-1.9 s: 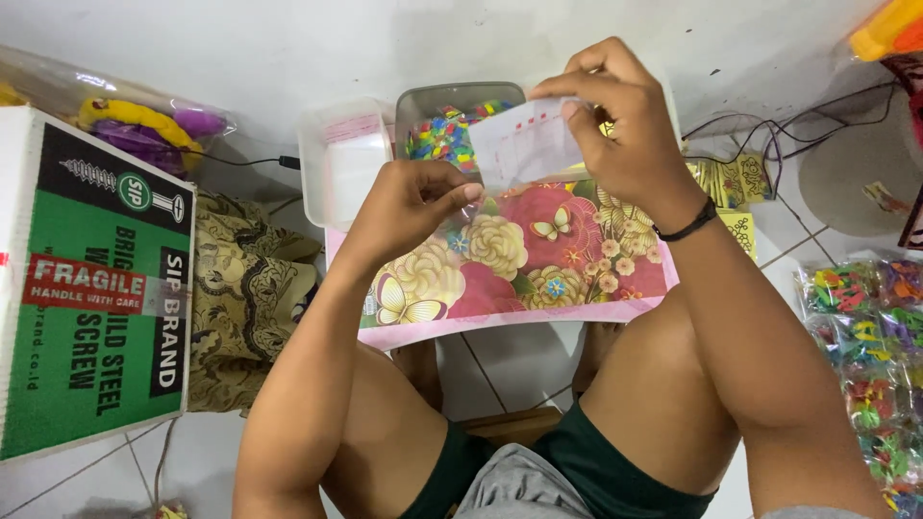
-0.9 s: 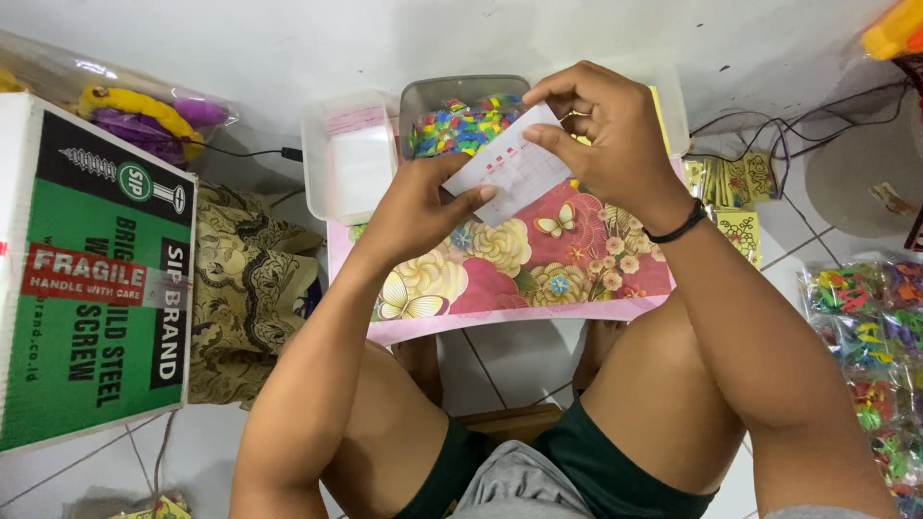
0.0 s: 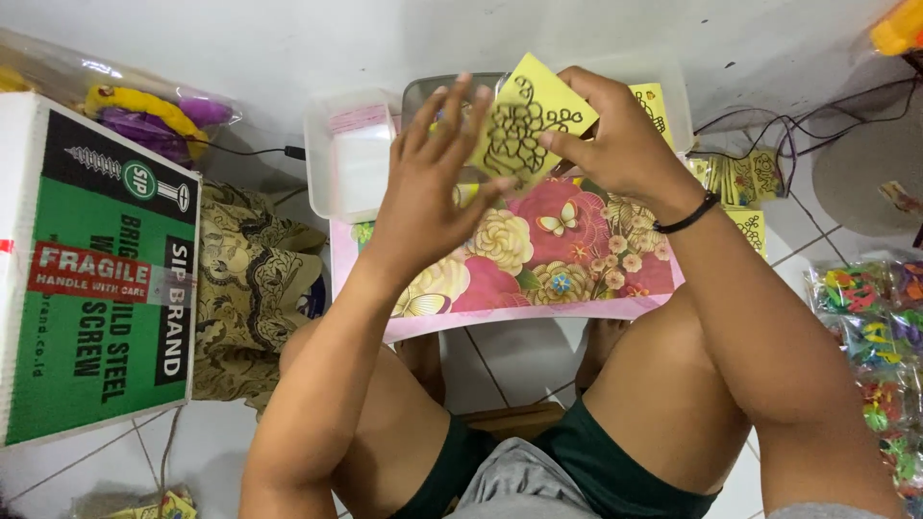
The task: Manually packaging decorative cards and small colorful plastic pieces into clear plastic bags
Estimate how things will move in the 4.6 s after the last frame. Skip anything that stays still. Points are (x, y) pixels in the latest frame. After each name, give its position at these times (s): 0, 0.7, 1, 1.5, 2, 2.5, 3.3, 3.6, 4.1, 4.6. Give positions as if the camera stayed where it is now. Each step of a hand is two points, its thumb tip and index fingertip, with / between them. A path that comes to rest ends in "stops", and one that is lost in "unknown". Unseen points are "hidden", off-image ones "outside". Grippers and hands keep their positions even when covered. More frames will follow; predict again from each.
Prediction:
yellow card with flower drawing: (528, 124) (499, 169) (493, 186) (482, 188) (488, 198) (501, 144) (496, 127) (485, 131) (492, 149) (488, 147)
clear plastic bag: (522, 138) (496, 154) (495, 166) (490, 170) (496, 181) (518, 131) (516, 119) (514, 122) (513, 145) (516, 141)
left hand: (514, 181)/(486, 94) (483, 182)/(475, 166) (487, 176)/(480, 157) (480, 169)/(462, 155) (493, 181)/(481, 156) (476, 164)/(465, 135) (466, 158)/(456, 128) (454, 155)/(429, 111) (461, 166)/(448, 110) (456, 162)/(440, 117)
right hand: (551, 140)/(538, 99) (530, 136)/(516, 117) (530, 157)/(520, 140) (536, 142)/(529, 139) (522, 178)/(523, 167) (547, 129)/(562, 126) (557, 119)/(555, 126) (559, 110)/(561, 113) (509, 191)/(476, 149) (577, 116)/(587, 63)

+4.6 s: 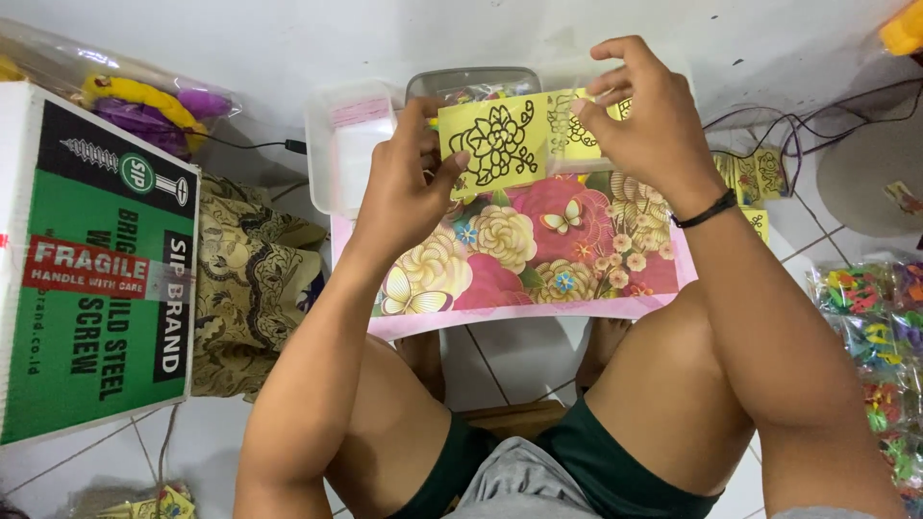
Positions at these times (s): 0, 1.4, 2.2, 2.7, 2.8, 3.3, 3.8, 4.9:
yellow card with flower drawing: (493, 143) (492, 143) (486, 137) (476, 129) (477, 127) (467, 121) (482, 129) (426, 95)
clear plastic bag: (522, 137) (520, 139) (514, 133) (502, 124) (503, 123) (495, 113) (506, 123) (449, 88)
left hand: (460, 158)/(444, 112) (453, 157)/(444, 110) (451, 148)/(435, 101) (439, 144)/(426, 94) (440, 143)/(424, 94) (432, 137)/(413, 88) (450, 146)/(429, 98) (410, 121)/(409, 93)
right hand: (584, 112)/(595, 58) (581, 87)/(581, 47) (560, 127)/(563, 60) (608, 150)/(579, 85) (580, 146)/(557, 91) (622, 85)/(620, 78) (538, 128)/(550, 100) (513, 167)/(533, 152)

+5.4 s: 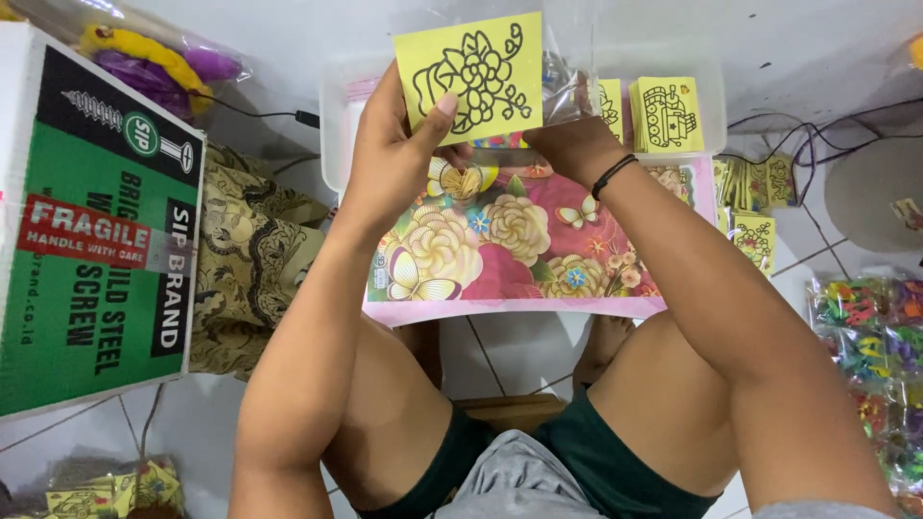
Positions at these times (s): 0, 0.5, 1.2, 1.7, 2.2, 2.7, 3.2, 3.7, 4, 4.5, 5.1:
yellow card with flower drawing: (470, 78) (473, 81) (487, 90) (511, 102) (533, 133) (519, 148) (534, 147) (533, 146) (516, 129) (451, 86) (471, 103)
clear plastic bag: (498, 72) (501, 75) (520, 89) (539, 98) (561, 128) (549, 141) (561, 142) (560, 141) (549, 126) (481, 76) (501, 96)
bunch of small colorful plastic pieces: hidden hidden (624, 75) (576, 88) (550, 140) (534, 133) (520, 127) (513, 125) (496, 107) (423, 69) (442, 82)
left hand: (450, 101)/(452, 73) (454, 101)/(453, 73) (466, 102)/(465, 76) (490, 129)/(491, 111) (510, 165)/(514, 144) (507, 157)/(503, 162) (525, 157)/(524, 164) (502, 129)/(514, 147) (487, 117)/(497, 129) (413, 78)/(435, 89) (438, 90)/(457, 98)
right hand: (554, 146)/(548, 151) (561, 122)/(556, 100) (642, 75)/(647, 57) (599, 92)/(614, 87) (569, 147)/(559, 107) (565, 135)/(543, 111) (544, 136)/(562, 127) (541, 139)/(553, 124) (565, 93)/(561, 106) (509, 185)/(492, 169) (496, 194)/(483, 192)

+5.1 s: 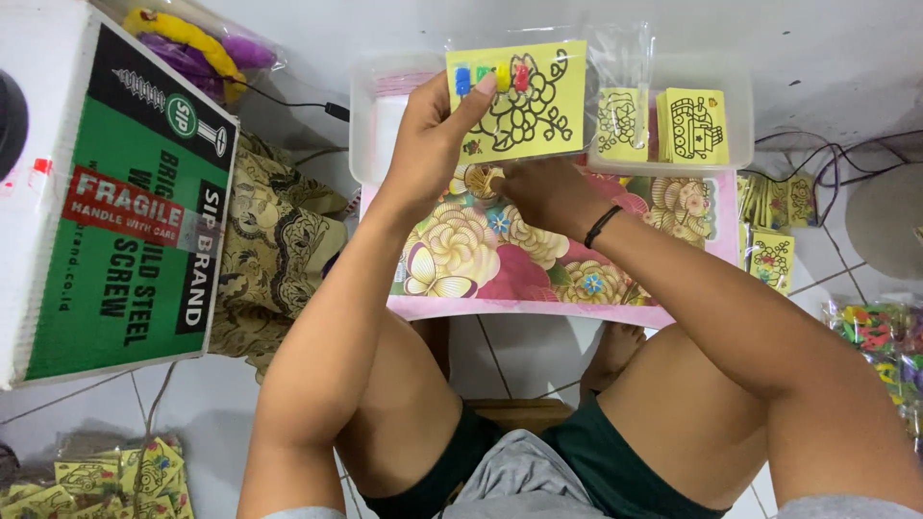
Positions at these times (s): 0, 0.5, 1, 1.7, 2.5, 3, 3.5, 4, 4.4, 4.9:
yellow card with flower drawing: (518, 101) (515, 101) (514, 100) (563, 120) (552, 119) (554, 115) (552, 109) (507, 75) (571, 76) (582, 149)
clear plastic bag: (548, 95) (546, 93) (548, 94) (597, 113) (585, 114) (587, 110) (585, 104) (537, 57) (588, 58) (582, 125)
bunch of small colorful plastic pieces: (492, 78) (492, 78) (489, 77) (536, 99) (525, 99) (525, 95) (522, 96) (479, 74) (541, 92) (586, 175)
thin wooden stick: hidden hidden (661, 91) (620, 110) hidden hidden hidden hidden hidden hidden
left hand: (488, 85)/(504, 95) (485, 85)/(503, 93) (482, 83)/(497, 96) (553, 131)/(545, 113) (545, 145)/(532, 112) (544, 141)/(531, 110) (545, 139)/(530, 107) (502, 100)/(493, 84) (547, 128)/(555, 120) (535, 114)/(518, 65)
right hand: (522, 195)/(509, 192) (550, 152)/(531, 126) (678, 90)/(684, 86) (613, 119)/(620, 103) (612, 135)/(610, 114) (641, 91)/(620, 114) (667, 78)/(602, 119) (642, 90)/(612, 119) (653, 84)/(648, 74) (640, 106)/(634, 103)

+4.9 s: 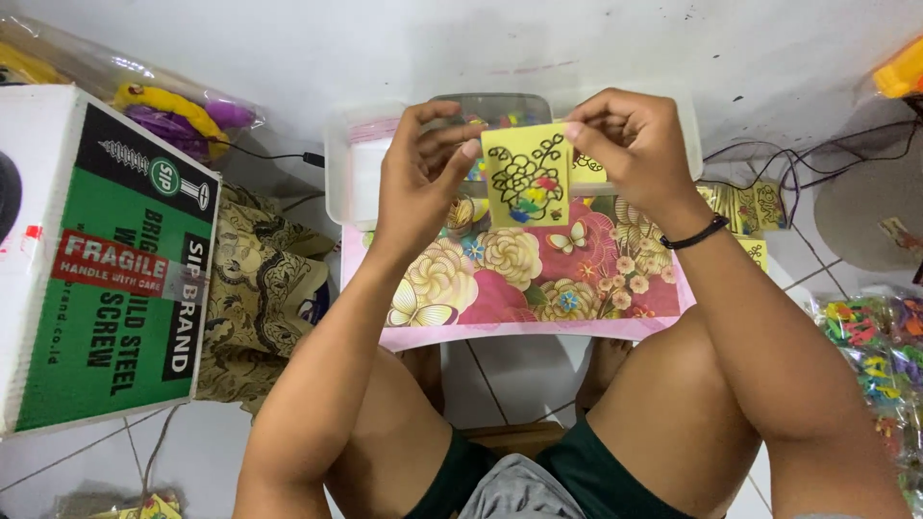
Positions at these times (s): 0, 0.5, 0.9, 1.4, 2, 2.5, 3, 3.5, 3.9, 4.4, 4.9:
yellow card with flower drawing: (526, 176) (504, 182) (514, 174) (507, 169) (524, 189) (504, 189) (531, 167) (520, 168) (634, 124) (838, 257) (730, 363)
clear plastic bag: (524, 154) (504, 157) (511, 159) (507, 163) (523, 185) (504, 186) (526, 166) (516, 168) (631, 124) (836, 258) (728, 363)
bunch of small colorful plastic pieces: (534, 199) (510, 205) (519, 191) (524, 201) (530, 212) (507, 213) (535, 189) (525, 193) (634, 148) (837, 279) (738, 378)
left hand: (475, 151)/(455, 109) (456, 142)/(459, 126) (469, 149)/(471, 130) (472, 157)/(469, 151) (472, 152)/(469, 167) (463, 146)/(461, 162) (468, 145)/(470, 166) (488, 169)/(490, 158) (520, 186)/(502, 195) (538, 208)/(532, 203) (538, 211)/(532, 205)
right hand: (572, 133)/(566, 131) (555, 157)/(535, 111) (548, 144)/(545, 120) (550, 152)/(551, 146) (566, 130)/(574, 151) (549, 158)/(547, 145) (572, 132)/(582, 139) (560, 150)/(554, 111) (675, 103)/(684, 84) (882, 245)/(891, 239) (751, 363)/(770, 355)

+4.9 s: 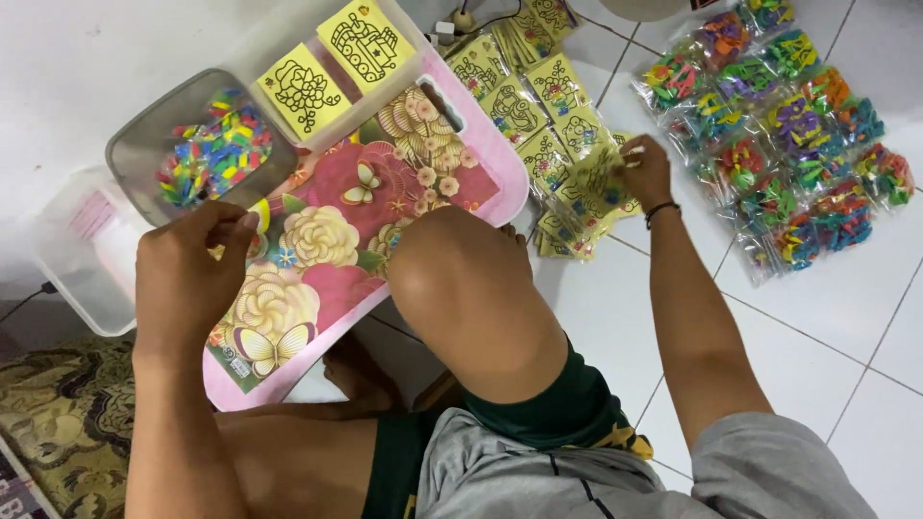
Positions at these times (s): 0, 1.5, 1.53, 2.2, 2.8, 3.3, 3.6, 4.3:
clear plastic bag: hidden hidden hidden (153, 237) (35, 252) (54, 223) (63, 239) (90, 220)
left hand: (248, 222)/(242, 218) (219, 321)/(217, 325) (221, 322)/(216, 326) (234, 336)/(223, 332) (181, 290)/(174, 281) outside/(29, 235) (46, 263)/(84, 267) (105, 253)/(116, 253)
right hand: (614, 172)/(622, 155) (175, 238)/(140, 229) (157, 245)/(129, 238) (169, 237)/(161, 240) (25, 241)/(13, 236) (132, 223)/(99, 206) (184, 248)/(67, 208) (88, 165)/(114, 164)

